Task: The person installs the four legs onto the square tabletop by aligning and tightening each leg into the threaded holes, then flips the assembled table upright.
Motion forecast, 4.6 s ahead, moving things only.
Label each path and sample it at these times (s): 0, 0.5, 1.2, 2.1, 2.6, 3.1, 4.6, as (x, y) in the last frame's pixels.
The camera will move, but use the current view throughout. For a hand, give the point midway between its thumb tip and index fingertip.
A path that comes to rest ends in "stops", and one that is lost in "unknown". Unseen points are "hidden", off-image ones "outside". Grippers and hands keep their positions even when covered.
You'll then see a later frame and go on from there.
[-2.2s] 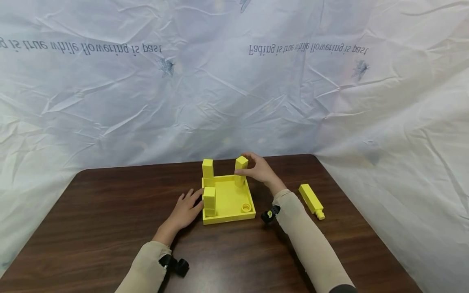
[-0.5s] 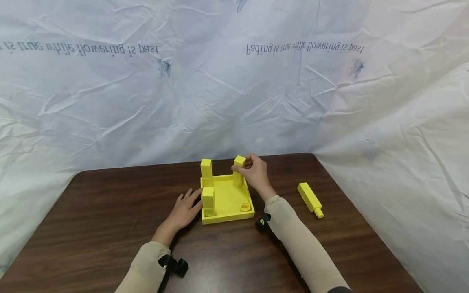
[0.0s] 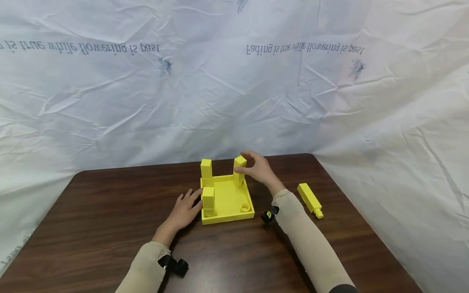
yellow square table leg: (310, 199) (310, 199) (310, 199) (310, 199) (310, 199) (311, 200) (299, 188)
right hand: (239, 161) (238, 164) (239, 166) (241, 162) (279, 170) (303, 185) (297, 177)

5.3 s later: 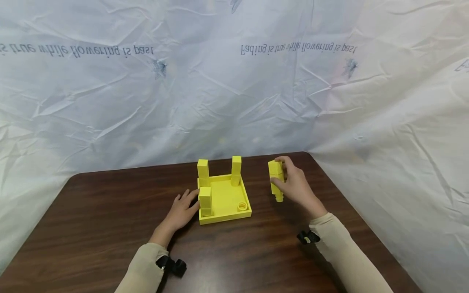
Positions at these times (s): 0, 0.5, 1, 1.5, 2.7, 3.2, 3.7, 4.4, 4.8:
yellow square table leg: (276, 180) (261, 182) (252, 186) (244, 189) (245, 194) stops
right hand: (275, 171) (260, 174) (251, 180) (244, 183) (246, 191) (246, 189) (244, 188) (244, 192) (243, 192)

